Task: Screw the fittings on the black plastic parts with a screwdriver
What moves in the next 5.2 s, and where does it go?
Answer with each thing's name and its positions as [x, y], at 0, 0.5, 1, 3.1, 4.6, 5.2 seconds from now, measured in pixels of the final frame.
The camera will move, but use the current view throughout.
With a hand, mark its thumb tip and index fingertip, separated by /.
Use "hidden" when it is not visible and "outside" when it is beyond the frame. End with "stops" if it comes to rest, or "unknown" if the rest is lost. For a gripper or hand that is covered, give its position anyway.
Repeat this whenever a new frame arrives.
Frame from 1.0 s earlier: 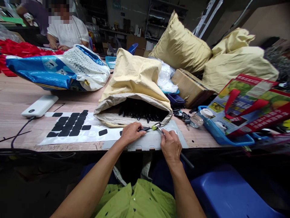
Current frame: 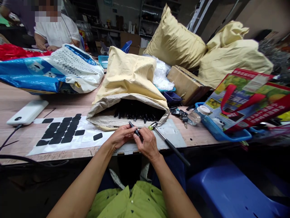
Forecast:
small mallet with yellow head and black grip: [170, 145] [170, 145] [170, 145] [170, 145] [171, 145] [160, 152]
left hand: [137, 128]/[138, 127] [138, 129]/[136, 130] [136, 130]/[136, 129] [132, 173]/[134, 166] [139, 135]/[137, 133] [139, 136]/[139, 133]
right hand: [135, 134]/[137, 135] [135, 134]/[136, 136] [134, 135]/[137, 136] [147, 138]/[146, 134] [162, 136]/[162, 136] [154, 143]/[148, 134]

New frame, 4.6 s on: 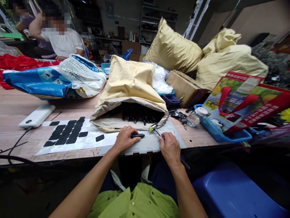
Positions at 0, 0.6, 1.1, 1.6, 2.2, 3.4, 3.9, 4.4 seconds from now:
small mallet with yellow head and black grip: [170, 146] [159, 152] [156, 150] [168, 144] stops
left hand: [139, 137]/[138, 134] [140, 137]/[139, 134] [138, 137]/[138, 134] [137, 134]/[138, 134] [138, 132]/[136, 136] [138, 138]/[138, 136] [135, 170]/[136, 170] [124, 120]/[124, 123]
right hand: [161, 137]/[161, 137] [153, 143]/[148, 134] [150, 141]/[145, 133] [161, 136]/[157, 130] [139, 136]/[140, 134] [140, 133]/[140, 139] [147, 130]/[142, 135] [147, 130]/[143, 136]

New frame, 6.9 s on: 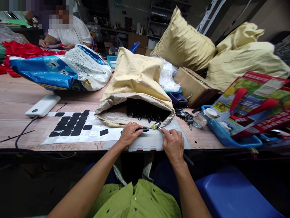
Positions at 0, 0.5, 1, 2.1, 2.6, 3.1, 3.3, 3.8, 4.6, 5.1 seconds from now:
slim black plastic part: [142, 130] [144, 130] [143, 131] [143, 129] [144, 130] [144, 129] [144, 130] [147, 165] hidden hidden
left hand: [142, 130]/[143, 130] [142, 130]/[142, 133] [141, 129]/[142, 132] [141, 126]/[141, 134] [142, 130]/[144, 130] [142, 129]/[143, 132] [142, 128]/[139, 137] [146, 164]/[146, 164] [129, 111]/[128, 110] [123, 98]/[117, 96]
right hand: [166, 135]/[162, 129] [144, 132]/[143, 129] [146, 128]/[144, 130] [150, 125]/[145, 129] [147, 128]/[145, 129] [151, 124]/[146, 128] [153, 125]/[147, 127] [155, 125]/[148, 128] [153, 126]/[147, 129] [152, 126]/[146, 130]

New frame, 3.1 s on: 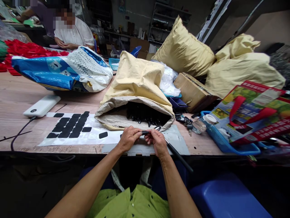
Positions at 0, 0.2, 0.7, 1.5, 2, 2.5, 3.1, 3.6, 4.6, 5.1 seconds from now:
small mallet with yellow head and black grip: [174, 150] [174, 150] [174, 150] [174, 150] [174, 150] [174, 150] [174, 150] [173, 149] [165, 156] [162, 154]
slim black plastic part: [144, 133] [144, 134] [146, 170] hidden hidden hidden hidden hidden hidden hidden
left hand: [142, 133]/[143, 136] [142, 132]/[138, 141] [145, 170]/[145, 170] [129, 114]/[129, 113] [124, 101]/[118, 98] [128, 104]/[123, 106] [136, 114]/[134, 110] [141, 138]/[142, 130] [143, 139]/[143, 134] [141, 138]/[141, 135]
right hand: [151, 129]/[146, 132] [153, 129]/[147, 131] [155, 130]/[148, 132] [153, 130]/[147, 133] [152, 131]/[146, 134] [151, 130]/[145, 134] [152, 131]/[146, 134] [166, 142]/[166, 139] [159, 145]/[157, 137] [158, 145]/[154, 136]

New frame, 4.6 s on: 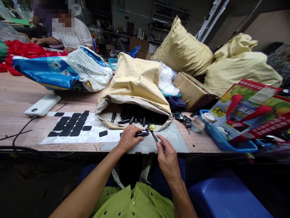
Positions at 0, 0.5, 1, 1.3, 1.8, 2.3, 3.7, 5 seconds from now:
small mallet with yellow head and black grip: [164, 153] [161, 151] [158, 151] [162, 150] [169, 151] stops
left hand: [143, 137]/[143, 133] [141, 137]/[140, 133] [141, 137]/[140, 134] [140, 137]/[140, 133] [141, 138]/[143, 135] [140, 136]/[142, 134] [140, 139]/[143, 135] [127, 121]/[126, 119]
right hand: [159, 143]/[156, 135] [157, 143]/[153, 134] [153, 143]/[148, 134] [157, 142]/[153, 134] [151, 140]/[151, 131] [145, 138]/[143, 136] [144, 138]/[143, 137] [164, 142]/[164, 142]

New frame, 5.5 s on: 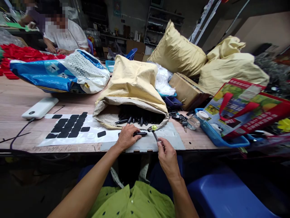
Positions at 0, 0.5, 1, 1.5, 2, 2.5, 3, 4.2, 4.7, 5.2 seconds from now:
small mallet with yellow head and black grip: [164, 151] [159, 153] [159, 151] [166, 146] [168, 148] [168, 148] [168, 148] [168, 148] [168, 148] [162, 151]
slim black plastic part: hidden hidden hidden hidden hidden hidden [121, 122] [121, 121] [140, 132] [140, 133]
left hand: [140, 136]/[140, 133] [140, 135]/[141, 134] [140, 136]/[140, 133] [139, 131]/[136, 137] [139, 134]/[140, 135] [139, 135]/[139, 136] [139, 138]/[141, 135] [124, 122]/[122, 121] [140, 134]/[140, 131] [141, 136]/[140, 132]
right hand: [160, 142]/[157, 139] [155, 145]/[151, 136] [155, 142]/[151, 134] [157, 138]/[155, 130] [144, 137]/[143, 132] [143, 137]/[143, 136] [142, 137]/[142, 136] [133, 169]/[130, 170] [163, 141]/[162, 138] [158, 143]/[154, 136]

